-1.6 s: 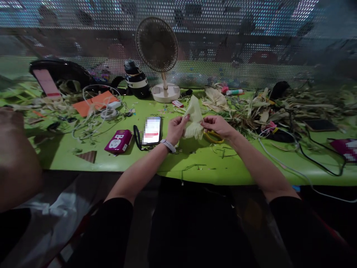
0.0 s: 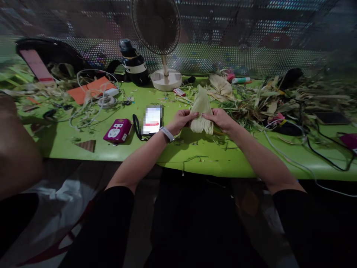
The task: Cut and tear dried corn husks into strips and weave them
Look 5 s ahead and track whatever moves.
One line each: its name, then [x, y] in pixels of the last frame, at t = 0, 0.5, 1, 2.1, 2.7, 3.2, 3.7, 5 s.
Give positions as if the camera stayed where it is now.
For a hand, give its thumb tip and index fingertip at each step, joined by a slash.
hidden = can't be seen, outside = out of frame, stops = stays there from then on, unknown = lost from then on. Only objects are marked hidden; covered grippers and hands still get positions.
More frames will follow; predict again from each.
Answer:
pale dried corn husk: [201, 112] [200, 115] [201, 114] [201, 109] [202, 110] [183, 115] [183, 110] [203, 103]
wide corn husk piece: hidden hidden hidden hidden hidden [217, 104] [227, 101] [223, 83]
left hand: [200, 115]/[198, 116] [201, 118]/[198, 120] [201, 119]/[199, 119] [199, 119]/[198, 120] [199, 113]/[195, 115] [189, 105]/[186, 116] [185, 100]/[184, 107] [205, 120]/[201, 120]
right hand: [199, 115]/[200, 116] [198, 119]/[201, 118] [198, 119]/[200, 118] [203, 117]/[205, 118] [199, 114]/[200, 114] [213, 102]/[216, 105] [226, 94]/[221, 98] [228, 88]/[222, 95]

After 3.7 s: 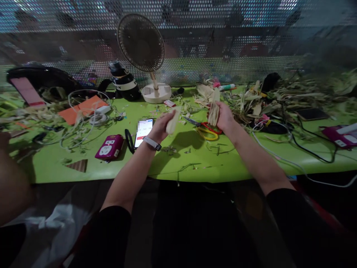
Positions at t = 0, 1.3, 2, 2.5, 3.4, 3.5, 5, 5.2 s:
pale dried corn husk: [173, 121] [191, 113] [195, 115] [195, 113] [190, 127] [190, 127] [185, 119] [179, 115]
wide corn husk piece: [214, 108] [207, 93] hidden hidden hidden hidden hidden hidden
left hand: [174, 112]/[174, 118] [194, 129]/[192, 128] [198, 135]/[193, 135] [194, 129]/[196, 133] [190, 121]/[188, 123] [192, 124]/[189, 126] [185, 116]/[182, 121] [182, 114]/[179, 116]
right hand: [213, 101]/[208, 106] [212, 97]/[208, 104] [193, 116]/[199, 121] [194, 115]/[198, 119] [189, 125]/[193, 123] [189, 124]/[193, 123] [202, 128]/[205, 127] [193, 129]/[195, 130]

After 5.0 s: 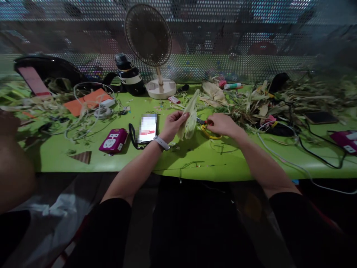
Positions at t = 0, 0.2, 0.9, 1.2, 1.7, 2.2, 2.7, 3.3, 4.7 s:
pale dried corn husk: [190, 115] [184, 111] [204, 104] [199, 112] [196, 123] [196, 124] [196, 126] [196, 125] [198, 127]
pale corn husk strip: hidden [193, 121] [192, 122] [188, 110] hidden hidden hidden hidden [194, 137]
left hand: [191, 113]/[187, 118] [187, 110]/[184, 113] [192, 127]/[186, 125] [185, 118]/[180, 116] [195, 121]/[190, 122] [197, 121]/[192, 124] [197, 122]/[192, 125] [193, 123]/[190, 127] [174, 116]/[170, 117]
right hand: [206, 126]/[209, 126] [197, 126]/[199, 127] [201, 114]/[205, 111] [197, 124]/[201, 121] [195, 119]/[198, 122] [193, 124]/[198, 124] [194, 124]/[196, 125] [197, 124]/[198, 127] [198, 123]/[204, 125]

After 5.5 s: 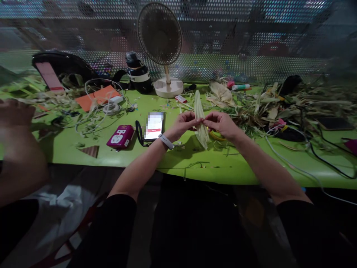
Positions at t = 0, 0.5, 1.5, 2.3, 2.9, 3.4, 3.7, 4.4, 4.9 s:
pale dried corn husk: [200, 121] [202, 121] [202, 124] [201, 120] [202, 121] [194, 116] [190, 114] [197, 117] [193, 113]
tapered corn husk strip: hidden hidden hidden hidden hidden [254, 88] [217, 111] hidden hidden
left hand: [202, 119]/[198, 120] [203, 122]/[198, 123] [200, 128]/[198, 130] [198, 125]/[198, 129] [198, 125]/[199, 129] unknown
right hand: [201, 122]/[205, 122] [200, 123]/[206, 124] [200, 130]/[205, 131] [204, 126]/[204, 130] [203, 127]/[202, 129] [242, 96]/[241, 101] [211, 118]/[215, 119] [198, 125]/[202, 128] [203, 121]/[207, 123]

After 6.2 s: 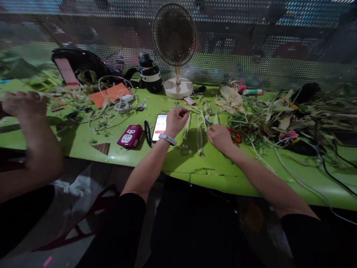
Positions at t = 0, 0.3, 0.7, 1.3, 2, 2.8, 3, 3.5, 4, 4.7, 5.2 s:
pale dried corn husk: [204, 123] [203, 118] [197, 113] [203, 124] [229, 106] [223, 107] [212, 108] [203, 114] [200, 116] [199, 118] [200, 115]
pale corn husk strip: [200, 139] [200, 139] [200, 139] [200, 139] [200, 139] [203, 141] [205, 132] [200, 109] hidden hidden hidden
left hand: [190, 114]/[190, 115] [206, 118]/[204, 126] [205, 119]/[205, 119] [202, 117]/[199, 119] [192, 110]/[189, 113] [204, 135]/[201, 134] [205, 125]/[198, 122] [207, 122]/[203, 124] [203, 120]/[202, 126] [208, 123]/[207, 125] [208, 130]/[210, 122]
right hand: [208, 132]/[208, 133] [209, 132]/[206, 131] [212, 126]/[211, 129] [205, 135]/[208, 140] [223, 117]/[223, 122] [218, 118]/[219, 124] [209, 127]/[211, 130] [204, 132]/[205, 136] [203, 135]/[205, 138] [205, 134]/[207, 137] [207, 136]/[210, 136]

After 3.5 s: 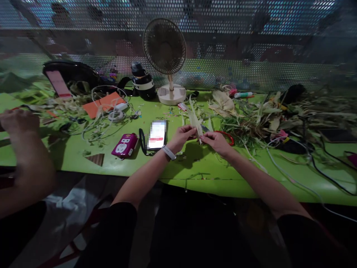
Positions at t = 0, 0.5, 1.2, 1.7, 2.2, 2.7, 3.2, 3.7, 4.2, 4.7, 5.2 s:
pale dried corn husk: [196, 121] [194, 122] [193, 124] [193, 121] [191, 122] [192, 120] [198, 119] [193, 115] [195, 113] [200, 117] [196, 112]
tapered corn husk strip: [210, 125] [210, 125] [210, 125] [210, 125] [210, 125] [210, 125] [210, 125] [213, 134] [212, 129] [203, 110] [212, 105]
left hand: [200, 128]/[198, 130] [197, 126]/[197, 131] [201, 129]/[201, 130] [202, 135]/[203, 127] [200, 131]/[200, 123] [202, 131]/[201, 120] [182, 114]/[184, 115] [196, 124]/[196, 125] [198, 125]/[197, 127] [202, 130]/[202, 131] [200, 127]/[199, 128]
right hand: [198, 138]/[200, 141] [197, 140]/[200, 144] [199, 140]/[202, 142] [202, 141]/[204, 141] [202, 140]/[205, 139] [200, 140]/[203, 139] [200, 136]/[203, 136] [209, 133]/[215, 135] [215, 138]/[219, 141] [205, 141]/[205, 141] [209, 129]/[214, 128]

